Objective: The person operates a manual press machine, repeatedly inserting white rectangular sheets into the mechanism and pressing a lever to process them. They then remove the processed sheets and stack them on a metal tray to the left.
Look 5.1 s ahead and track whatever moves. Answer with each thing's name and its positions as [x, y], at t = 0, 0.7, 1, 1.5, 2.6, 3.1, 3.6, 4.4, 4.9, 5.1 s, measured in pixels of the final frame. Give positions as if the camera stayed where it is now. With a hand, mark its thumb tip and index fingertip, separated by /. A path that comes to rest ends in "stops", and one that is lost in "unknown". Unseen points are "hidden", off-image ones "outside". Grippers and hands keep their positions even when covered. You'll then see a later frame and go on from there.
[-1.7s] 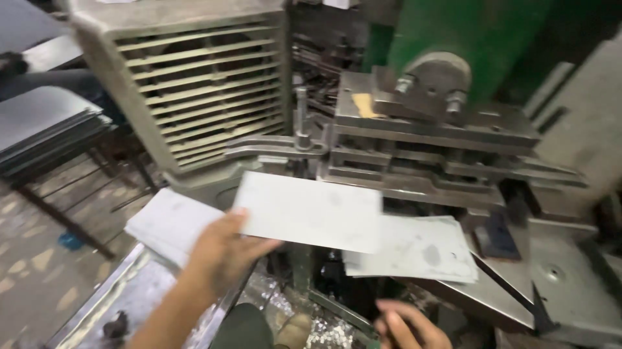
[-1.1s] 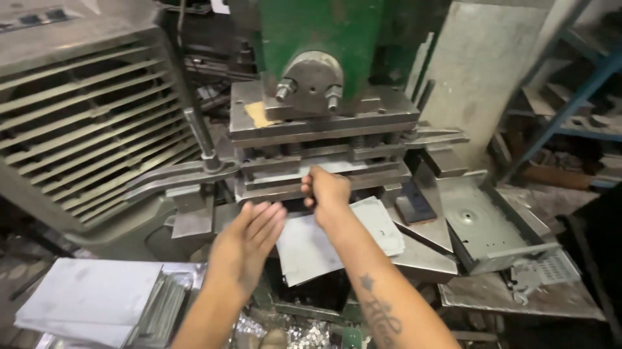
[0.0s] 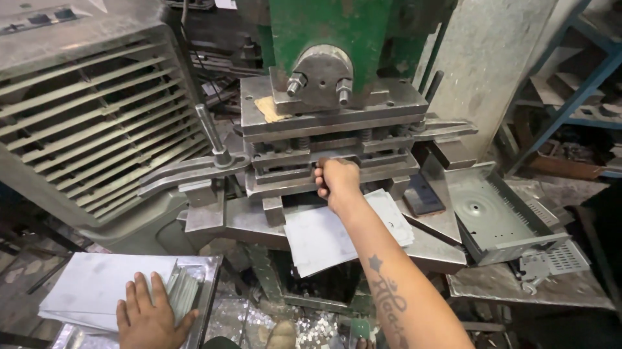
white rectangular metal sheet: [330, 160] [330, 159] [330, 159] [329, 158] [336, 234] stops
white rectangular metal sheet: [107, 288] [107, 288] [107, 288] [107, 288] [81, 276] [100, 307] [177, 231] [322, 162] stops
left hand: [194, 310]/[152, 276] [194, 309]/[151, 275] [191, 307]/[150, 276] [189, 310]/[149, 276] [50, 313]/[53, 287] outside/[154, 319] [84, 275]/[83, 259] [217, 251]/[220, 238] [147, 286]/[152, 274] [167, 306]/[131, 295]
right hand: [323, 163]/[320, 163] [339, 158]/[331, 164] [340, 160]/[334, 160] [333, 168]/[330, 170] [340, 283]/[335, 304] [329, 311]/[325, 329] [315, 302]/[308, 308] [313, 164]/[309, 164] [333, 159]/[328, 166] [333, 159]/[326, 167]

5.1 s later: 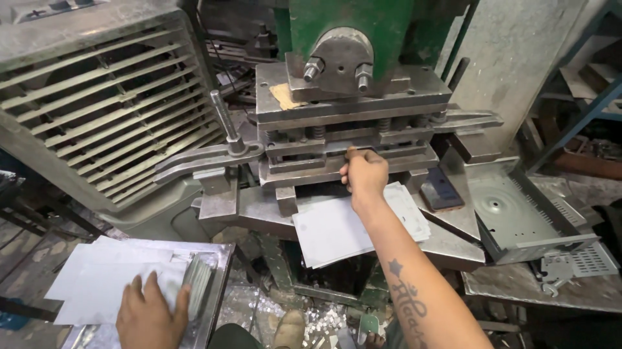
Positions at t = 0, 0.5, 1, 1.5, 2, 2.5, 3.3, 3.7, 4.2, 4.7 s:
white rectangular metal sheet: [344, 147] [342, 151] [357, 201] [354, 226] [354, 226] [354, 226] [354, 226] hidden hidden hidden
white rectangular metal sheet: [117, 293] [121, 294] [130, 266] [315, 189] [346, 148] [341, 146] [350, 199] [355, 227] stops
white rectangular metal sheet: hidden hidden hidden [108, 272] [108, 272] [108, 272] [124, 287] [64, 254] [113, 274] [82, 279]
left hand: [187, 289]/[152, 276] [177, 313]/[161, 285] [118, 282]/[107, 269] [246, 206]/[255, 199] [263, 205]/[280, 200] [186, 233]/[187, 226] [164, 327]/[168, 293] [12, 255]/[6, 244] [113, 292]/[64, 307] outside
right hand: [354, 149]/[346, 157] [353, 152]/[346, 155] [360, 228]/[353, 235] [335, 238]/[331, 218] [332, 153]/[327, 154] [348, 150]/[342, 151] [350, 149]/[344, 149] [363, 252]/[352, 260] [378, 284]/[372, 302] [359, 296]/[352, 314]

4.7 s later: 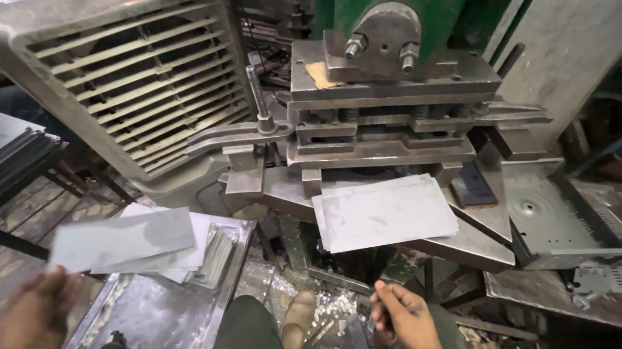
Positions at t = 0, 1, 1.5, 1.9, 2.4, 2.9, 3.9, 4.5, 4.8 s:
white rectangular metal sheet: [122, 240] [388, 133] [388, 137] [387, 140] [389, 136] [405, 213] [400, 219] stops
white rectangular metal sheet: hidden [159, 246] [159, 246] [159, 246] [159, 246] [159, 246] [159, 244] [244, 187] [385, 168]
left hand: [50, 273]/[46, 276] [303, 190]/[307, 187] [187, 245]/[198, 239] [180, 285]/[191, 280] [182, 300]/[191, 296] [94, 265]/[99, 267] [101, 274]/[109, 280] [160, 219]/[172, 223] [315, 179]/[321, 182]
right hand: [382, 285]/[374, 302] [366, 140]/[364, 143] [393, 145]/[388, 142] [393, 139]/[390, 141] [394, 139]/[389, 140] [399, 240]/[390, 245] [377, 277]/[370, 295] [365, 258]/[350, 265] [392, 192]/[382, 197]

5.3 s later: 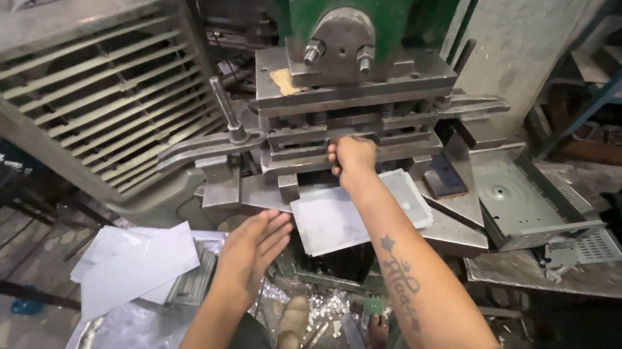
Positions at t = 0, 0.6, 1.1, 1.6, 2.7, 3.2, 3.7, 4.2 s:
white rectangular metal sheet: [348, 137] [343, 131] [343, 140] [362, 205] [354, 212] [354, 212] [354, 212] hidden
white rectangular metal sheet: [139, 269] [139, 269] [136, 270] [110, 263] [348, 133] [347, 131] [344, 132] [363, 207]
left hand: [261, 219]/[277, 214] [205, 243]/[220, 239] [80, 301]/[65, 317] [32, 307]/[54, 313] [257, 218]/[268, 213] [254, 242]/[265, 235] [257, 270]/[269, 265] [269, 203]/[276, 187]
right hand: [338, 142]/[333, 142] [354, 133]/[348, 139] [355, 141]/[350, 141] [373, 229]/[367, 233] [336, 139]/[332, 139] [355, 134]/[347, 140] [351, 134]/[346, 136] [368, 235]/[358, 238]

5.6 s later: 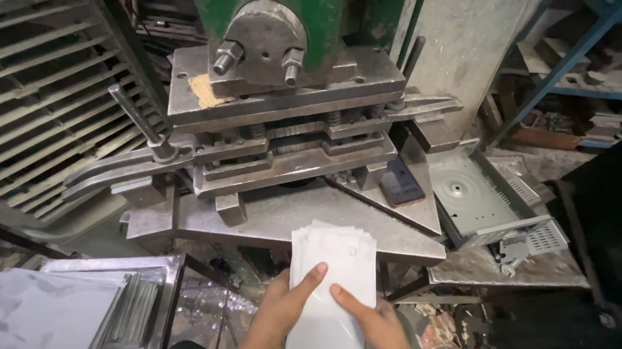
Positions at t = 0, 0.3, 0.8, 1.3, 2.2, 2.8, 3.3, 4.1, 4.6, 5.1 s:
stack of punched metal sheets: [333, 288] [335, 233] [329, 174] [330, 165] [330, 176] [329, 178] [330, 169] stops
left hand: [318, 269]/[308, 276] [312, 231]/[307, 217] [341, 194]/[292, 159] [342, 213]/[279, 121] [334, 188]/[288, 120] [340, 187]/[312, 154] [341, 186]/[290, 113] [340, 183]/[315, 113] [344, 183]/[300, 110] [346, 178]/[307, 126]
right hand: [339, 291]/[353, 301] [342, 256]/[342, 240] [325, 207]/[340, 179] [349, 200]/[370, 124] [383, 187]/[359, 142] [344, 197]/[349, 163] [376, 169]/[370, 100] [345, 171]/[341, 121] [349, 176]/[366, 99] [338, 169]/[351, 123]

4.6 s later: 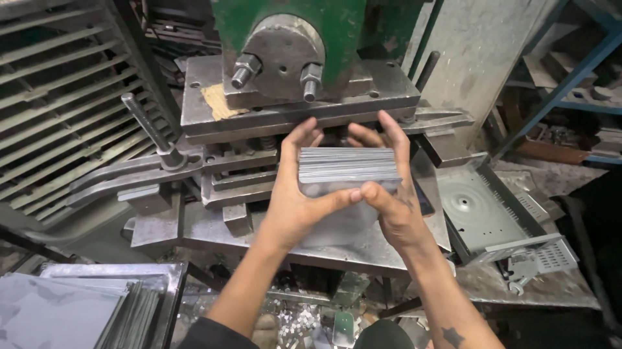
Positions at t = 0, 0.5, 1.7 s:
left hand: [356, 198]/[312, 123] [357, 194]/[318, 139] [349, 230]/[316, 206]
right hand: [363, 193]/[378, 115] [350, 184]/[362, 138] [344, 227]/[351, 223]

